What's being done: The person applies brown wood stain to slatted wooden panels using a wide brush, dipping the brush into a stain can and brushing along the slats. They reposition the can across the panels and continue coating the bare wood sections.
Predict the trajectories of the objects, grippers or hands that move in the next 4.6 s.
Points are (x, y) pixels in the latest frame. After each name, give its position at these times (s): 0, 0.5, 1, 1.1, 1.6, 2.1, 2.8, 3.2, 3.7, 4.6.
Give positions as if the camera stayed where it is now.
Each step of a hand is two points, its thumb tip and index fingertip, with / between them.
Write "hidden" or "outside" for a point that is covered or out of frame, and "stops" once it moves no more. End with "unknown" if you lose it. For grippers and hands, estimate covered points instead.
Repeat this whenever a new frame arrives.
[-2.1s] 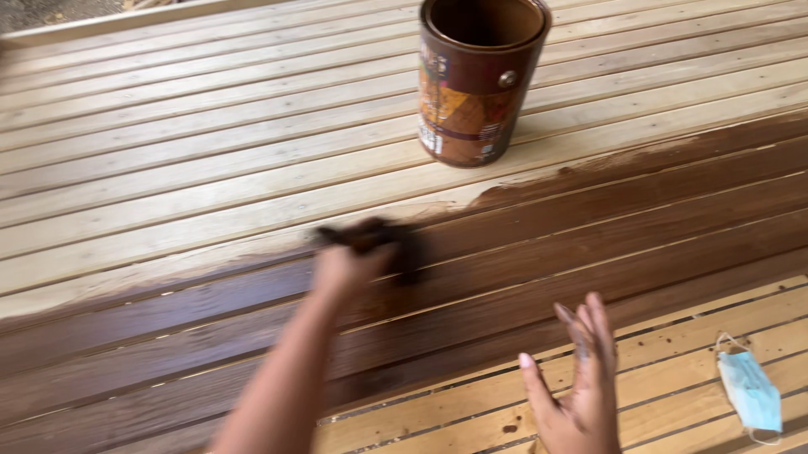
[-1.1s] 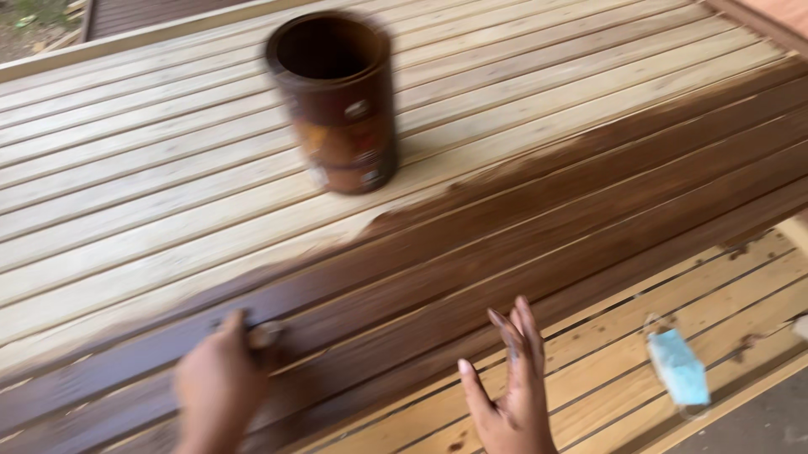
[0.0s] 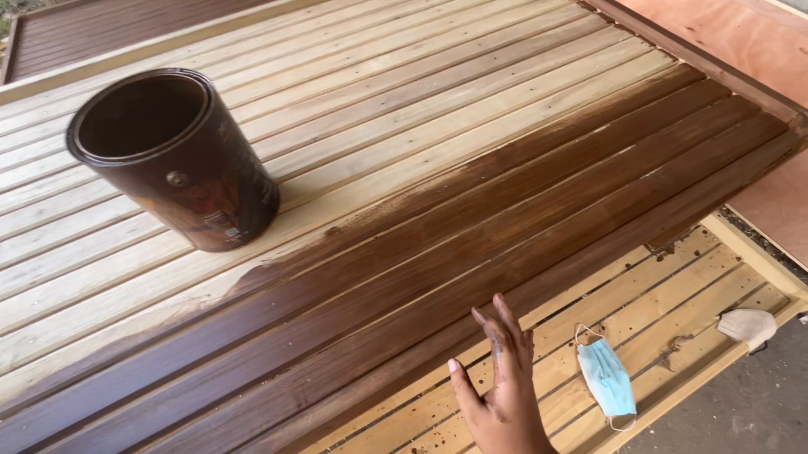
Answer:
wide dark paintbrush: (430, 234) (404, 230) (647, 110) (616, 130) (202, 331) (476, 237) (716, 116) (450, 242) (354, 332) (670, 149)
left hand: (227, 335)/(207, 321) (391, 245)/(387, 242) (668, 109)/(650, 112) (634, 127)/(619, 125) (214, 322)/(194, 309) (472, 245)/(464, 229) (736, 113)/(718, 104) (464, 243)/(444, 222) (362, 336)/(331, 317) (664, 163)/(654, 158)
right hand: (454, 362)/(479, 312) (594, 289)/(621, 246) (684, 246)/(710, 205) (678, 239)/(704, 197) (637, 255)/(654, 209) (681, 236)/(704, 195) (771, 178)/(797, 134) (699, 176)/(718, 130) (675, 187)/(694, 140) (741, 162)/(768, 128)

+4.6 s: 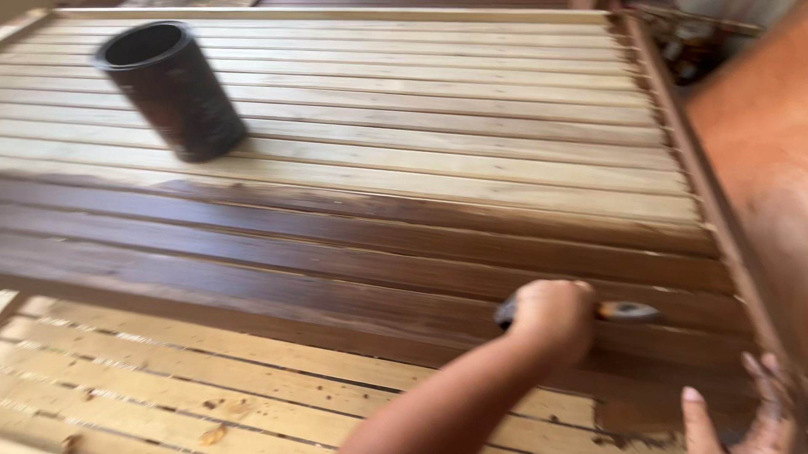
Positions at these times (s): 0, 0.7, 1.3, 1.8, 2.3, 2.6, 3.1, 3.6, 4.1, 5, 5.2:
wide dark paintbrush: (593, 310) (446, 244) (305, 273) (165, 162) (199, 124) (230, 158) (311, 272) (253, 177) (444, 246) (371, 134) (382, 141)
open brown can of wood stain: (173, 91) (173, 91) (173, 91) (173, 91) (178, 94) (229, 95) (397, 211) (448, 245) (442, 246) (434, 126) (439, 125)
left hand: (574, 319)/(573, 309) (465, 253)/(466, 232) (317, 282)/(313, 257) (169, 142)/(158, 123) (210, 109)/(187, 101) (230, 163)/(227, 138) (316, 276)/(340, 223) (239, 185)/(261, 169) (452, 260)/(454, 241) (362, 120)/(368, 129) (353, 129)/(369, 128)
right hand: (692, 387)/(748, 369) (615, 357)/(663, 340) (488, 323)/(522, 290) (409, 296)/(439, 258) (450, 332)/(487, 299) (382, 277)/(415, 250) (435, 268)/(422, 264) (458, 296)/(504, 268) (456, 316)/(512, 306) (446, 173)/(432, 173) (451, 159)/(440, 160)

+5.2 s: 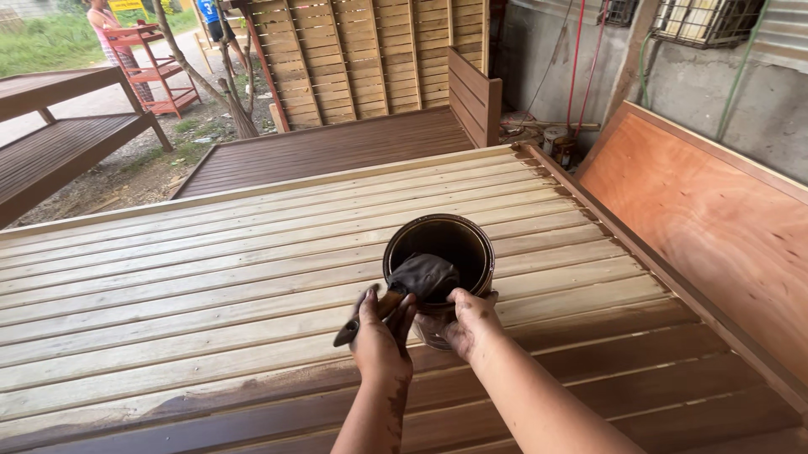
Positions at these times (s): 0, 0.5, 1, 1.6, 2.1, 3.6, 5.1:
wide dark paintbrush: (394, 298) (372, 291) (368, 274) (333, 356) (442, 327) (407, 307) (630, 290)
open brown can of wood stain: (439, 271) (433, 270) (432, 249) stops
left hand: (366, 295)/(376, 288) (333, 306)/(365, 294) (334, 286)/(361, 275) (325, 368)/(325, 355) (435, 323)/(433, 320) (428, 314)/(423, 306) (643, 289)/(633, 283)
right hand: (450, 293)/(439, 296) (462, 261)/(450, 275) (479, 272)/(459, 294) (488, 365)/(506, 346) (640, 430)/(678, 396) (657, 405)/(680, 373) (659, 409)/(675, 386)

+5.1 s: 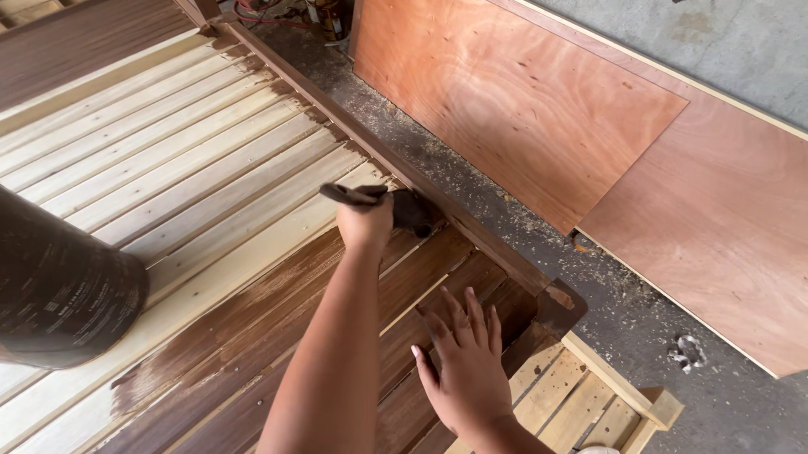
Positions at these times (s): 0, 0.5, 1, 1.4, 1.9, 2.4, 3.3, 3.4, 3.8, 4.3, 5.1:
wide dark paintbrush: (379, 202) (154, 375) (365, 224) (309, 268) (217, 347) (392, 215) (397, 211) (395, 206) (227, 337) (259, 301) (261, 289)
left hand: (389, 196)/(381, 191) (184, 351)/(180, 346) (376, 216)/(370, 212) (327, 264)/(314, 255) (237, 334)/(229, 322) (394, 219)/(386, 210) (401, 208)/(392, 204) (405, 204)/(395, 199) (253, 320)/(245, 309) (276, 288)/(270, 282) (285, 289)/(270, 281)

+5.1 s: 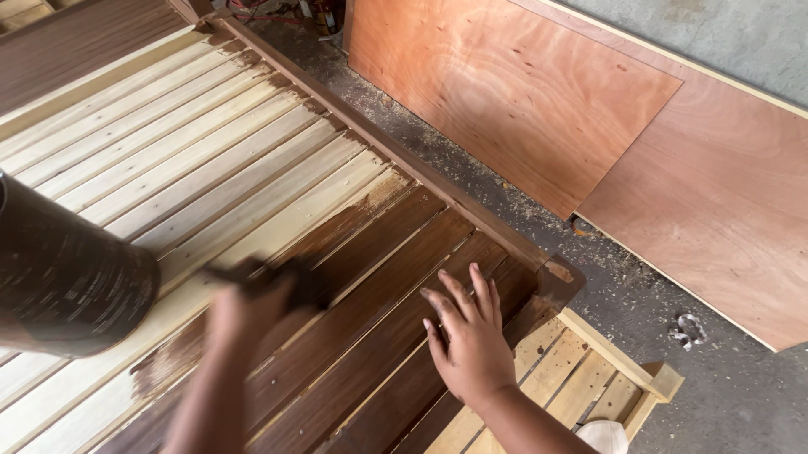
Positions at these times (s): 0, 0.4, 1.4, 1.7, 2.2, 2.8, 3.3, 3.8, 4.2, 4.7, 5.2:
wide dark paintbrush: (268, 280) (328, 229) outside (232, 321) (92, 447) (200, 322) (98, 422) (172, 364) (168, 374) (146, 392) outside
left hand: (291, 279)/(276, 272) (349, 229)/(336, 224) outside/(76, 448) (252, 310)/(243, 300) (122, 427)/(96, 416) (212, 317)/(218, 309) (100, 408)/(107, 426) (178, 375)/(168, 361) (168, 378)/(156, 384) (145, 389)/(134, 408) outside
right hand: (427, 321)/(429, 292) (428, 323)/(428, 292) (407, 326)/(415, 288) (343, 398)/(345, 348) (319, 427)/(318, 376) (316, 424)/(319, 367) (316, 424)/(318, 370) (317, 421)/(322, 368) (326, 413)/(327, 361) stops

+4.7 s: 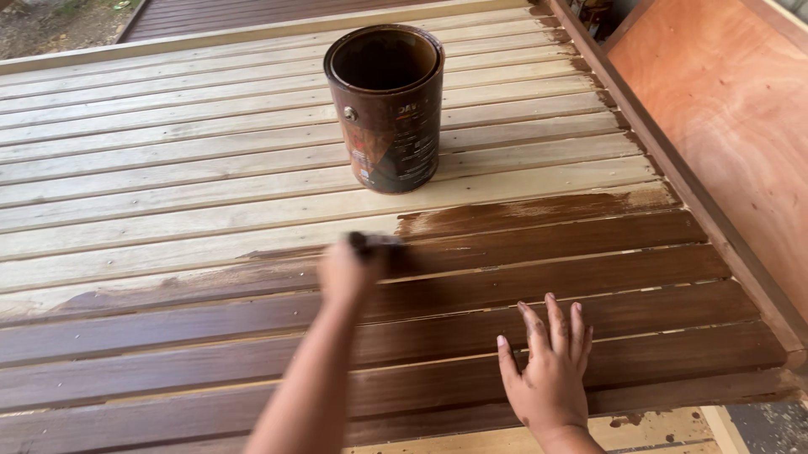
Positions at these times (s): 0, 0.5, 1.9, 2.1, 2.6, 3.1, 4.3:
wide dark paintbrush: (375, 243) (259, 254) (279, 274) (254, 304) (198, 325) (376, 320) (333, 149)
open brown can of wood stain: (388, 108) (388, 108) (388, 108) (388, 108) (398, 117) (434, 271) (393, 126)
left hand: (378, 240)/(361, 249) (282, 243)/(274, 258) (284, 265)/(277, 263) (253, 286)/(256, 286) (203, 319)/(203, 310) (383, 350)/(398, 315) (320, 141)/(327, 127)
right hand: (502, 341)/(523, 305) (501, 339)/(523, 304) (404, 179)/(438, 116) (382, 144)/(416, 80) (398, 184)/(425, 157) (449, 349)/(480, 319) (403, 216)/(432, 173)

